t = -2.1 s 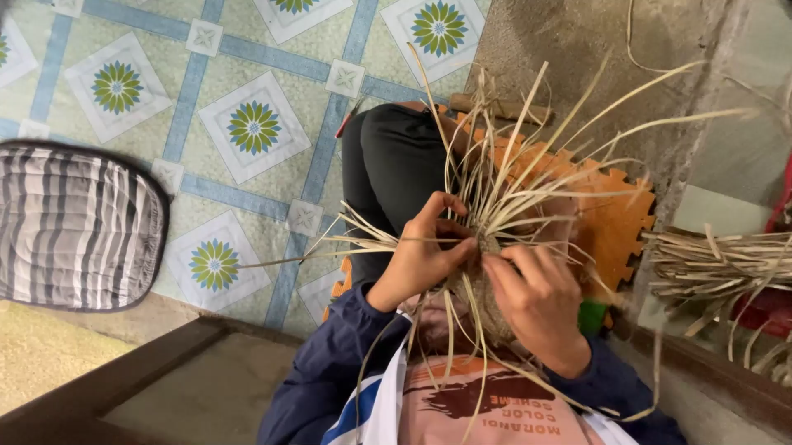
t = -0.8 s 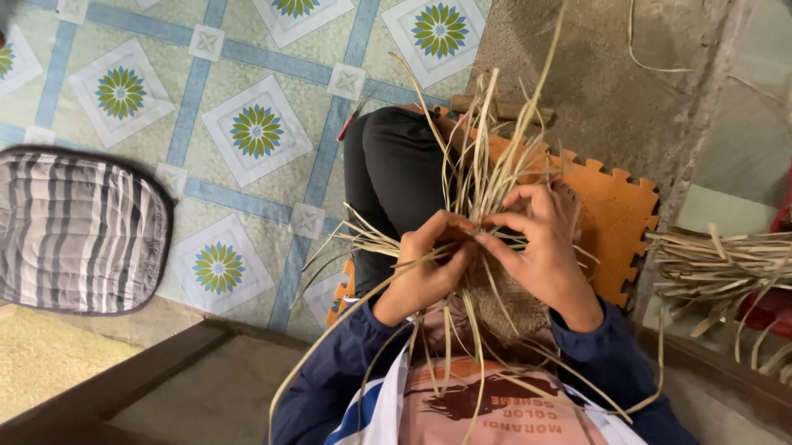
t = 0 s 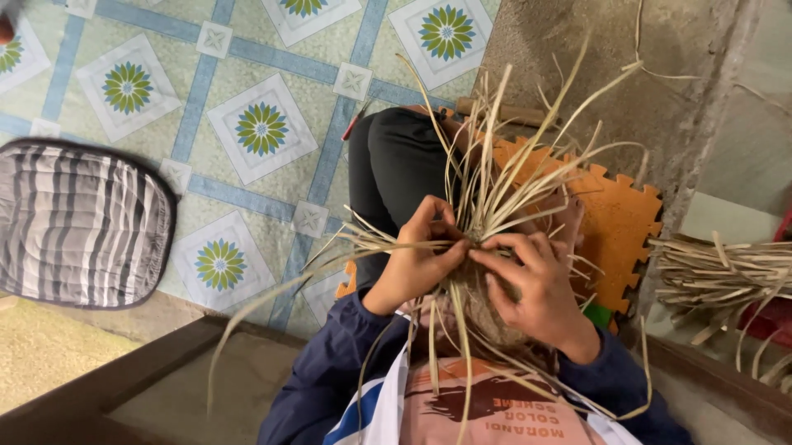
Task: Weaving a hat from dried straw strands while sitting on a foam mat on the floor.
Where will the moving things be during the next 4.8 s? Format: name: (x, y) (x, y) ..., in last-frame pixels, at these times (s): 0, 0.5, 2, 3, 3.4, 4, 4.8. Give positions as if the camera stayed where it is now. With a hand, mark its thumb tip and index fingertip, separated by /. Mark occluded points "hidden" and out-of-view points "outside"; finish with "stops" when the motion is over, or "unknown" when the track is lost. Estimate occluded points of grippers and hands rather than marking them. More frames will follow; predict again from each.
left hand: (465, 244)/(455, 225) (473, 257)/(461, 235) (479, 255)/(491, 242) (486, 254)/(492, 236) (479, 249)/(475, 241) (470, 251)/(465, 251) (475, 247)/(460, 237)
right hand: (489, 273)/(473, 257) (479, 226)/(487, 226) (483, 262)/(488, 259) (481, 310)/(470, 290) (487, 274)/(482, 267) (479, 235)/(483, 231) (482, 257)/(476, 255)

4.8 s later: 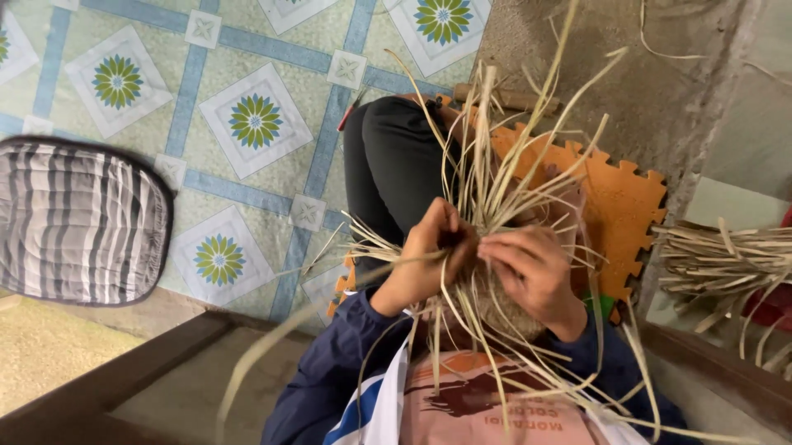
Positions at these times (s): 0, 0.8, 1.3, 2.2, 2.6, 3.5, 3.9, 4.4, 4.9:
partly woven straw hat with loose strands: (485, 272) (500, 256) (485, 272) (468, 268) (475, 268) (468, 269) (469, 273) (486, 272) (484, 269)
left hand: (475, 241)/(459, 231) (502, 250)/(487, 243) (481, 243)/(487, 236) (467, 239)/(457, 227) (470, 244)/(474, 231) (468, 235)/(461, 225) (470, 242)/(457, 223) (479, 247)/(456, 219) (477, 243)/(455, 212)
right hand: (482, 251)/(476, 249) (514, 240)/(528, 226) (485, 246)/(487, 238) (471, 272)/(465, 261) (480, 243)/(483, 238) (466, 262)/(469, 261) (468, 274)/(463, 270) (484, 238)/(483, 241) (493, 237)/(498, 230)

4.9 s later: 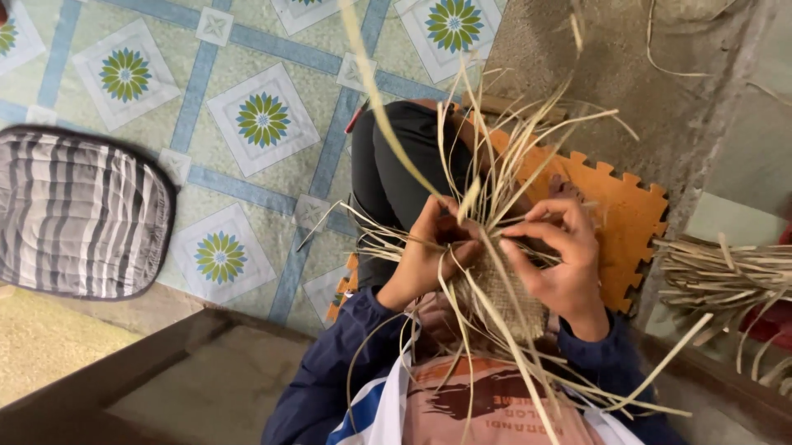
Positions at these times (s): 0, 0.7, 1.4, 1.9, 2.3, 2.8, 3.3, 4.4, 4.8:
partly woven straw hat with loose strands: (493, 272) (481, 274) (498, 280) (491, 267) (486, 259) (479, 265) (478, 273) (479, 249) (474, 262)
left hand: (486, 246)/(465, 214) (481, 245)/(461, 226) (495, 258)/(476, 241) (492, 238)/(488, 232) (481, 229)/(487, 219) (478, 224)/(461, 208) (481, 235)/(455, 211) (490, 220)/(462, 207) (484, 231)/(464, 210)
right hand: (502, 241)/(508, 233) (491, 280)/(479, 265) (510, 255)/(513, 251) (494, 256)/(497, 249) (492, 235)/(496, 231) (481, 246)/(476, 243) (478, 254)/(476, 245) (486, 267)/(479, 248) (490, 250)/(489, 236)

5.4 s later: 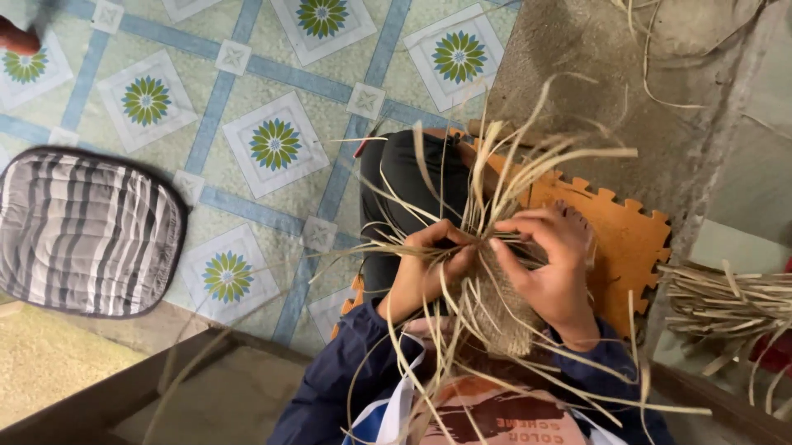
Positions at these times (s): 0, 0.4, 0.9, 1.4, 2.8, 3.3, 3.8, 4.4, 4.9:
partly woven straw hat with loose strands: (489, 277) (487, 282) (479, 294) (483, 299) (494, 296) (495, 299) (495, 297) (490, 297) (485, 296)
left hand: (478, 250)/(473, 246) (479, 255)/(469, 252) (481, 265)/(472, 261) (485, 266)/(470, 256) (482, 276)/(468, 263) (487, 273)/(469, 273) (488, 265)/(488, 250) (478, 259)/(474, 253) (484, 261)/(478, 256)
right hand: (495, 237)/(497, 224) (483, 240)/(492, 234) (485, 277)/(487, 282) (489, 277)/(488, 278) (502, 274)/(486, 257) (485, 261)/(487, 261) (491, 272)/(484, 256) (487, 263)/(487, 263) (499, 284)/(484, 281)

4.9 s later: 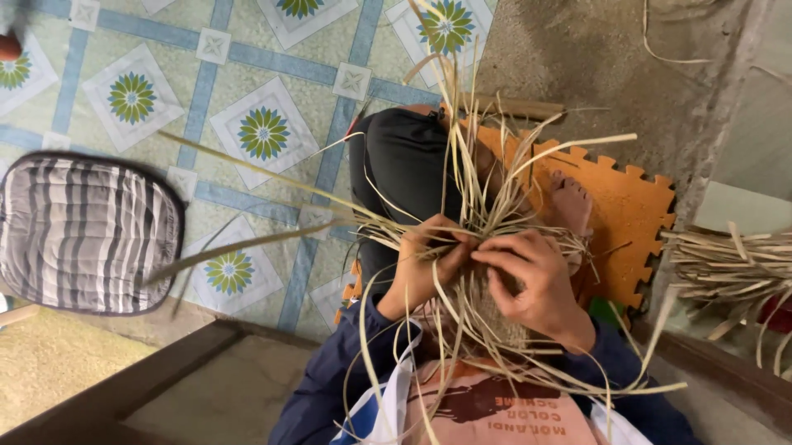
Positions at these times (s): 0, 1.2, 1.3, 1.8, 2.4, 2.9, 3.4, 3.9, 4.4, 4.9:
partly woven straw hat with loose strands: (478, 277) (511, 274) (499, 267) (499, 248) (461, 229) (459, 224) (459, 224) (471, 238) (468, 242) (468, 243)
left hand: (476, 241)/(469, 237) (512, 227)/(498, 204) (505, 237)/(486, 199) (508, 238)/(502, 193) (437, 156)/(426, 161) (279, 194)/(281, 192) (459, 196)/(445, 191) (464, 207)/(456, 209) (455, 204)/(455, 202) (451, 204)/(445, 210)
right hand: (492, 264)/(476, 261) (520, 228)/(532, 228) (507, 246)/(518, 243) (572, 217)/(570, 204) (426, 293)/(420, 268) (417, 305)/(411, 265) (469, 296)/(439, 273) (484, 197)/(479, 198) (481, 219)/(474, 215) (468, 214)/(471, 213)

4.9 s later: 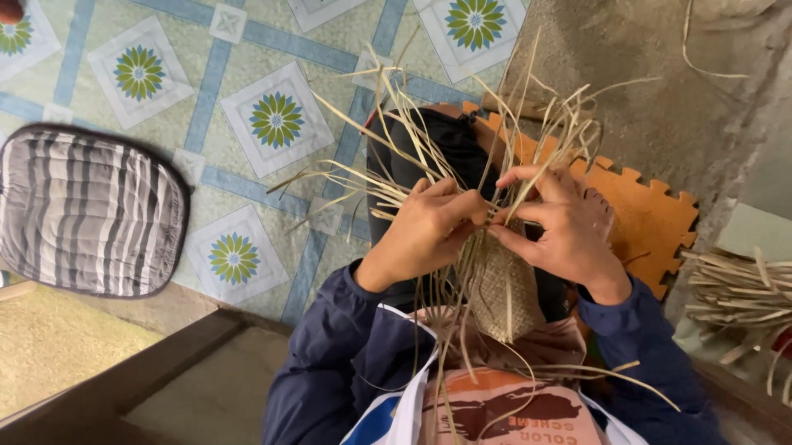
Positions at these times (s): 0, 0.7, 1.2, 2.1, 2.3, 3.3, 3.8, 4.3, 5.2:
partly woven straw hat with loose strands: (495, 260) (491, 263) (506, 266) (498, 263) (509, 262) (487, 276) (491, 280) (503, 288) (500, 286)
left hand: (481, 218)/(475, 225) (481, 227)/(487, 228) (508, 237)/(497, 226) (499, 226)/(494, 221) (501, 226)/(501, 225) (484, 236)/(481, 235) (486, 238)/(485, 238) (500, 259)/(504, 248) (493, 247)/(507, 250)
right hand: (495, 228)/(498, 227) (486, 235)/(487, 235) (523, 243)/(521, 216) (501, 260)/(500, 243) (535, 236)/(534, 229) (474, 248)/(491, 226) (489, 255)/(500, 243) (502, 255)/(509, 250) (497, 262)/(497, 249)

